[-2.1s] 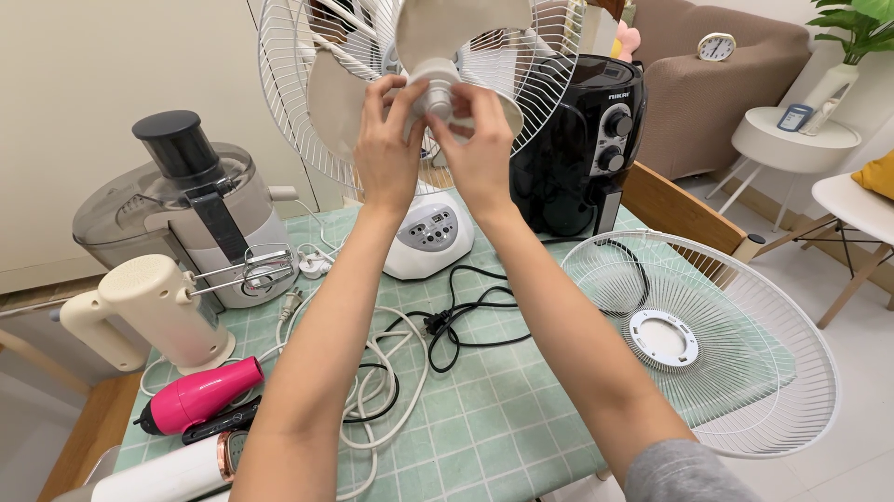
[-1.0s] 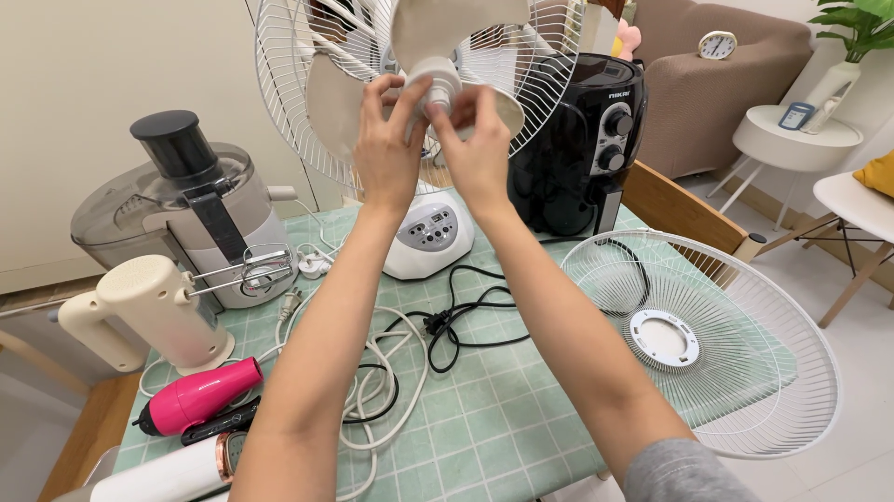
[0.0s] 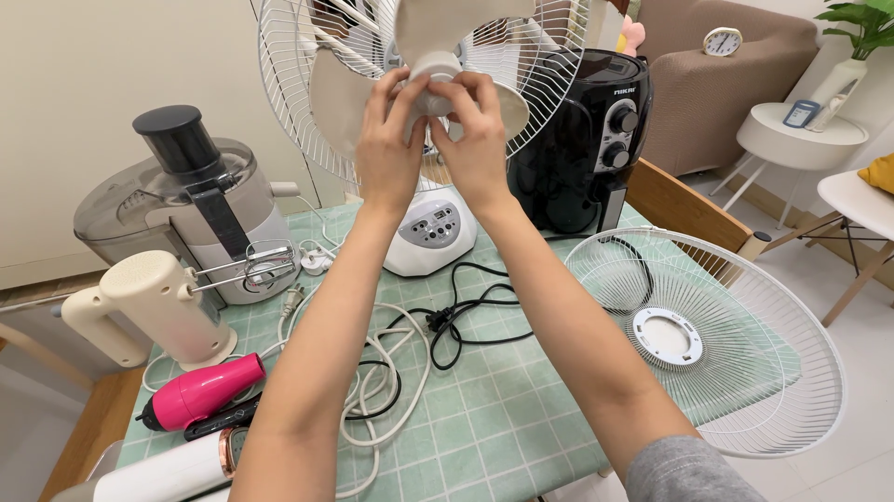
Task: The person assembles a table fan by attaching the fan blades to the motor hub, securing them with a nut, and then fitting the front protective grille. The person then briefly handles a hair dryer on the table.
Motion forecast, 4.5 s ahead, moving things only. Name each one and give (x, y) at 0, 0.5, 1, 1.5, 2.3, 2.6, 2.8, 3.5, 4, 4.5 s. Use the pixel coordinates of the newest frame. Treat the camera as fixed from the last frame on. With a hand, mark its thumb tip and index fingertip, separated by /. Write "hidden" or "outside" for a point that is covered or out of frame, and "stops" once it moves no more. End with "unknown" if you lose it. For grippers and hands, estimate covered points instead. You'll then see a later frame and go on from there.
left hand: (422, 121)/(422, 76) (416, 118)/(426, 76) (418, 119)/(424, 75) (422, 123)/(426, 78) (423, 127)/(421, 81) (421, 128)/(421, 79) (414, 127)/(419, 78) (405, 126)/(418, 77) (405, 125)/(413, 70) (407, 116)/(410, 76)
right hand: (432, 122)/(432, 87) (436, 91)/(455, 97) (439, 121)/(434, 89) (439, 91)/(443, 115) (424, 120)/(437, 84) (433, 88)/(442, 120) (424, 99)/(449, 114) (429, 97)/(463, 92) (430, 117)/(443, 92) (437, 97)/(459, 103)

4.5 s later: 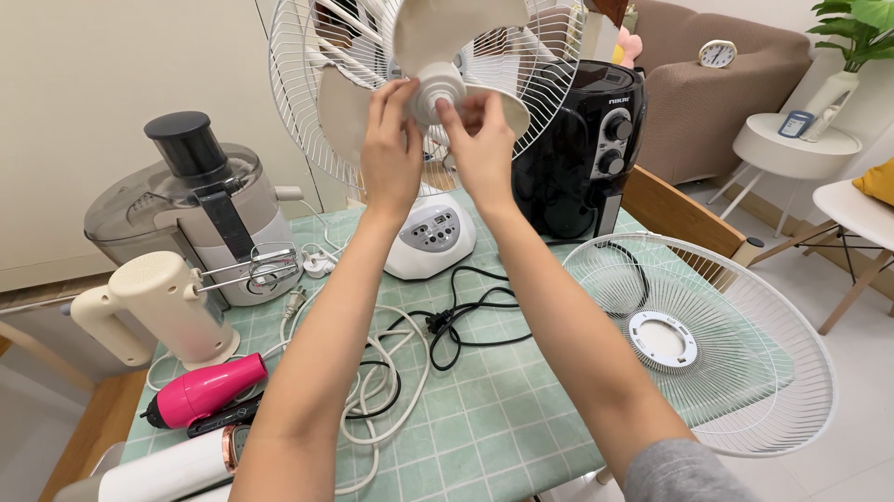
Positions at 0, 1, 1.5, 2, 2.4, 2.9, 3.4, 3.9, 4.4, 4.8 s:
left hand: (409, 120)/(413, 82) (401, 127)/(405, 91) (398, 89)/(392, 92) (387, 89)/(393, 95) stops
right hand: (438, 102)/(459, 108) (433, 118)/(453, 105) (439, 102)/(440, 131) (437, 121)/(449, 94) (435, 107)/(451, 120) (426, 115)/(455, 112) (439, 107)/(445, 125) (432, 99)/(441, 125) (424, 120)/(456, 105) (439, 94)/(433, 126)

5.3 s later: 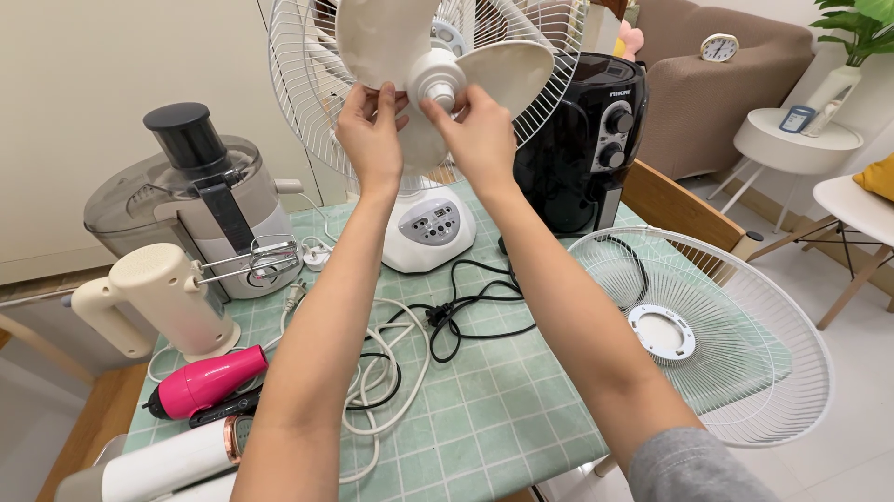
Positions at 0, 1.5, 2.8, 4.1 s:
left hand: (387, 84)/(393, 89) (391, 123)/(348, 96) (617, 427)/(641, 385) (636, 351)/(635, 338)
right hand: (424, 106)/(455, 117) (455, 119)/(470, 137) (798, 346)/(781, 348) (813, 365)/(809, 344)

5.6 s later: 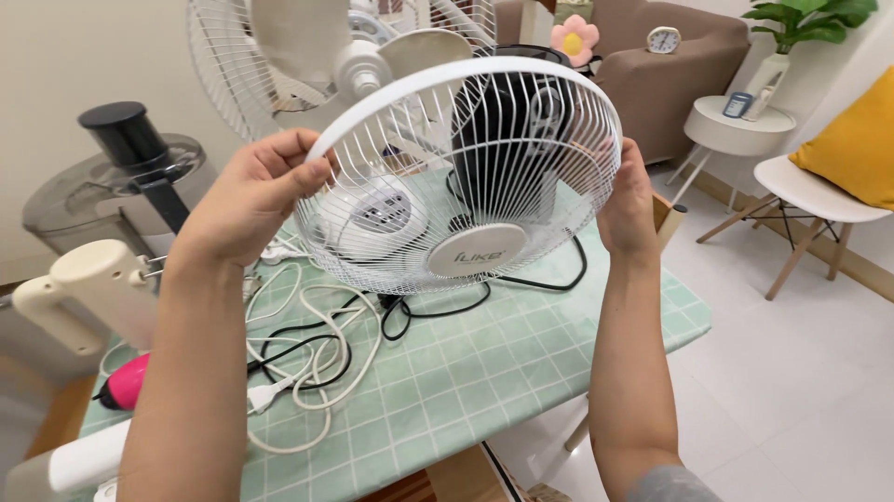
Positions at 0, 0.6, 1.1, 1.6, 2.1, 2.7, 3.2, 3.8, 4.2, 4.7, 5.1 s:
white front fan grille: (468, 181) (398, 116) (371, 51) (374, 53) (375, 47) (377, 53) (379, 56) (376, 54) (370, 57) stops
left hand: (325, 167)/(339, 156) (218, 59)/(230, 41) outside outside outside outside outside (197, 2)/outside (232, 35)/(200, 19) (232, 17)/outside (238, 24)/(198, 1)
right hand: (635, 164)/(602, 145) (567, 56)/(540, 41) outside outside outside outside outside outside (496, 5)/outside (500, 14)/outside (482, 21)/outside

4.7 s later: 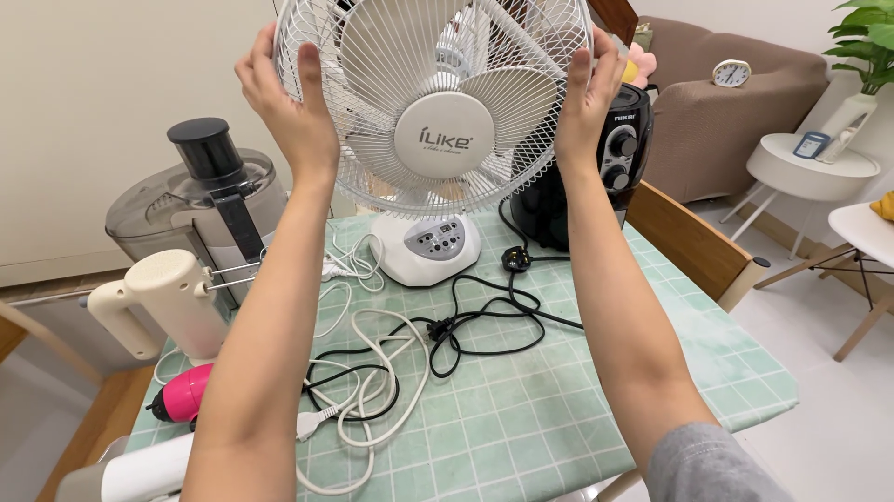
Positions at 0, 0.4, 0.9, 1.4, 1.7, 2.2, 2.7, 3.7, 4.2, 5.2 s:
left hand: (310, 55)/(274, 29) (315, 62)/(276, 35) (337, 199)/(314, 202) (456, 222)/(448, 204) (459, 216)/(457, 206) (459, 210)/(459, 205) (460, 210)/(459, 199) (468, 210)/(466, 202) (467, 211)/(465, 204) (461, 214)/(462, 205)
right hand: (584, 60)/(583, 31) (564, 66)/(583, 33) (564, 66)/(579, 38) (562, 64)/(580, 36) (561, 64)/(582, 38) stops

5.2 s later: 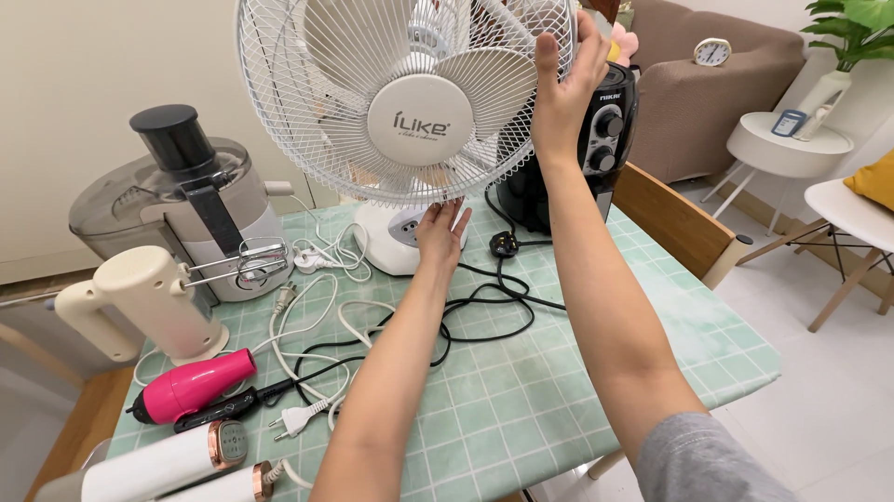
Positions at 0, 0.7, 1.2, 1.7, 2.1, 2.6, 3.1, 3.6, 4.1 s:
left hand: (449, 205)/(449, 196) (448, 196)/(452, 190) (447, 194)/(450, 187) (448, 194)/(440, 181) (448, 196)/(439, 182) (415, 203)/(411, 188) (312, 181)/(330, 173) (301, 178)/(319, 167) (290, 198)/(320, 183)
right hand: (545, 48)/(568, 14) (544, 56)/(566, 22) (540, 61)/(563, 25) (538, 60)/(560, 26) (543, 58)/(565, 22) (546, 55)/(566, 15) (546, 53)/(571, 16) (544, 66)/(586, 14) (570, 137)/(563, 120)

